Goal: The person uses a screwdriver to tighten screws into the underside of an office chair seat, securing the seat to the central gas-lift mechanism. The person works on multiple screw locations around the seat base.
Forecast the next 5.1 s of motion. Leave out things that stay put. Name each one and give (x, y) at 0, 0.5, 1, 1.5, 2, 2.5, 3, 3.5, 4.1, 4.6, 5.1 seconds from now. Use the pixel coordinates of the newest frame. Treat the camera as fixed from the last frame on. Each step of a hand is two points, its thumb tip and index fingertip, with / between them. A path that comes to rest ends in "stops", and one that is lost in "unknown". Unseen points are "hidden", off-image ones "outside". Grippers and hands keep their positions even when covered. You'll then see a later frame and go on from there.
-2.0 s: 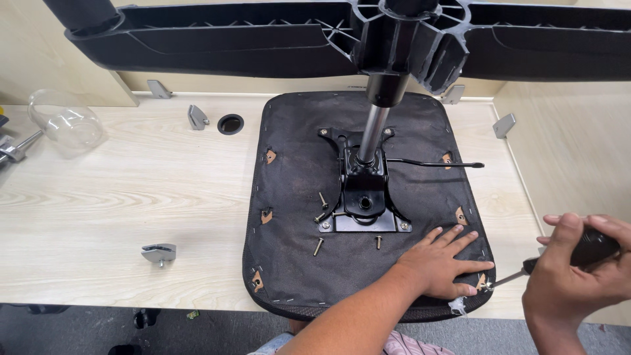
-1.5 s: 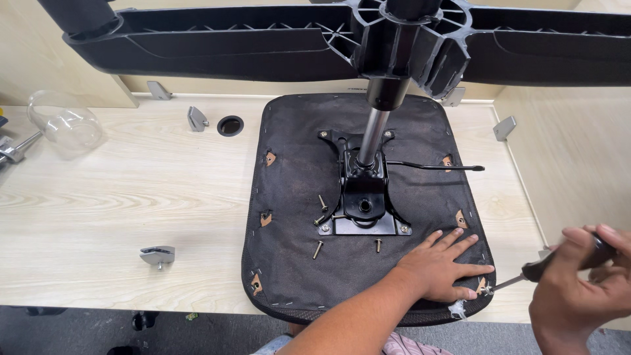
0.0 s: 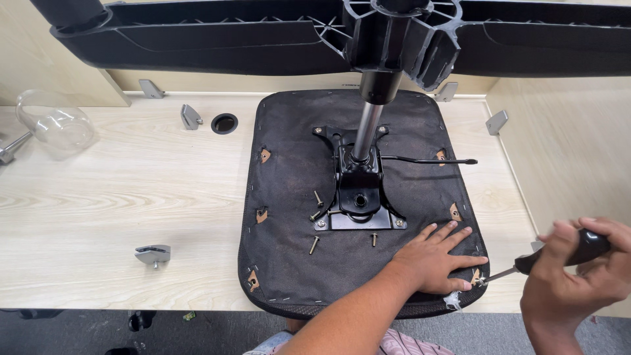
black-handled screwdriver: (548, 257) (554, 256) (547, 248) (539, 241) (541, 241) (538, 238) (533, 238) (542, 242) (538, 243) stops
left hand: (472, 291)/(487, 262) (472, 290)/(487, 262) (472, 290)/(487, 261) (469, 275)/(485, 257) (468, 272)/(477, 244) stops
right hand: (556, 226)/(583, 227) (558, 222)/(576, 229) (571, 228)/(586, 220) (562, 214)/(578, 210) (560, 206)/(580, 205) (558, 207)/(577, 207) (548, 204)/(566, 205) (580, 211)/(589, 204) (556, 215)/(577, 216) (574, 222)/(576, 205) (554, 213)/(578, 212)

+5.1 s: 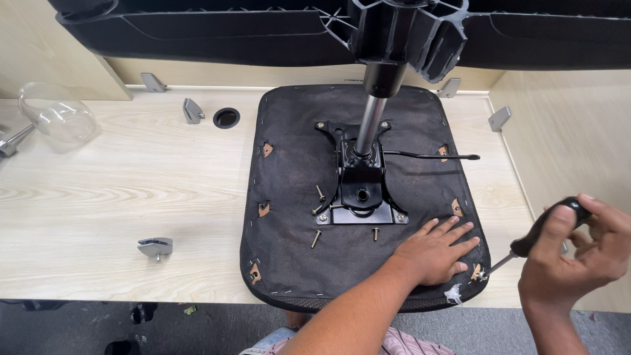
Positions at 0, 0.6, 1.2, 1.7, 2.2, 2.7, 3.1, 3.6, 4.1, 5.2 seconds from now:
black-handled screwdriver: (536, 236) (539, 242) (539, 240) (541, 240) (537, 241) (540, 250) (542, 245) (544, 240) (546, 248) (540, 239)
right hand: (558, 208)/(582, 208) (560, 211)/(577, 206) (579, 223)/(584, 208) (576, 218)/(582, 210) (568, 221)/(580, 215) (585, 226)/(573, 219) (587, 225)/(578, 208) (595, 232)/(576, 205) (560, 217)/(578, 219) (560, 210)/(582, 203)

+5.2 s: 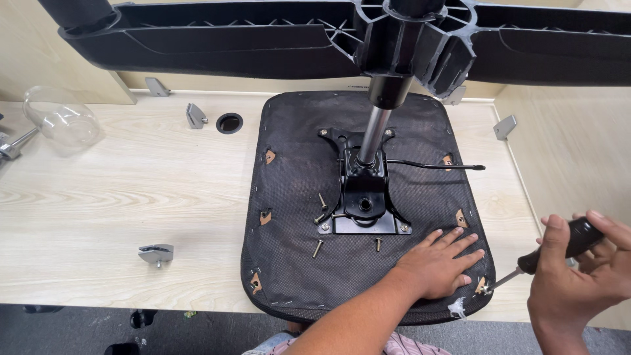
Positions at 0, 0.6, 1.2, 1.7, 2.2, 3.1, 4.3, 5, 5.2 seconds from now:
right hand: (567, 226)/(590, 219) (580, 235)/(583, 224) (591, 242)/(589, 224) (588, 243)/(589, 228) (593, 248)/(583, 230) (563, 231)/(587, 228) (580, 240)/(579, 228) (557, 229)/(583, 227) (572, 231)/(572, 220)

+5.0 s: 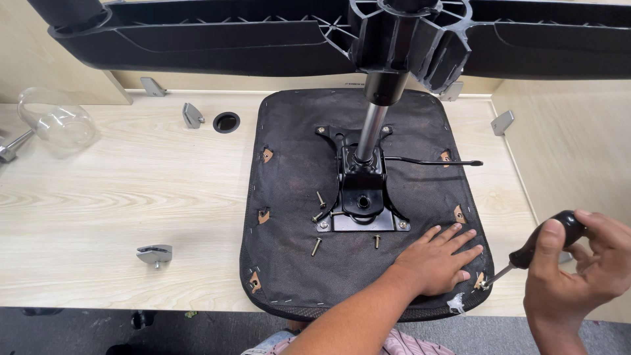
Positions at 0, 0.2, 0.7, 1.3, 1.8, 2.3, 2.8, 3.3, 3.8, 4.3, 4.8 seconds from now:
right hand: (555, 224)/(581, 222) (570, 225)/(570, 214) (573, 230)/(577, 220) (563, 220)/(579, 212) (559, 225)/(577, 224) (568, 228)/(567, 216) (572, 230)/(573, 219) (576, 227)/(580, 214) (586, 233)/(585, 215) (585, 231)/(586, 216) (569, 217)/(587, 213)

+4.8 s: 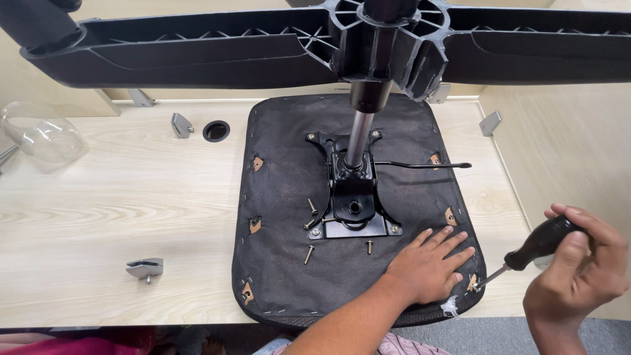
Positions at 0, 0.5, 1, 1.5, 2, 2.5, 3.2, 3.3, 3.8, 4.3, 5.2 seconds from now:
right hand: (551, 219)/(569, 215) (563, 221)/(572, 215) (553, 224)/(571, 222) (552, 221)/(569, 215) (561, 226)/(572, 219) (548, 221)/(570, 216) (552, 224)/(571, 221) (566, 232)/(568, 221) (567, 230)/(564, 215) (569, 231)/(571, 225) (559, 228)/(566, 216)

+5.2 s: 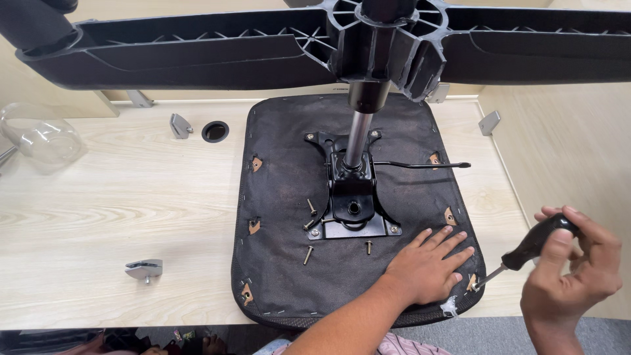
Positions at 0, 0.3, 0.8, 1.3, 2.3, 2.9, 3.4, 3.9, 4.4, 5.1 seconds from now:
right hand: (560, 229)/(567, 218) (560, 228)/(570, 221) (554, 221)/(566, 215) (559, 228)/(561, 214) (548, 221)/(565, 213) (552, 224)/(572, 221) (547, 220)/(569, 217) (553, 220)/(568, 216) (559, 223)/(567, 218) (554, 219)/(566, 213)

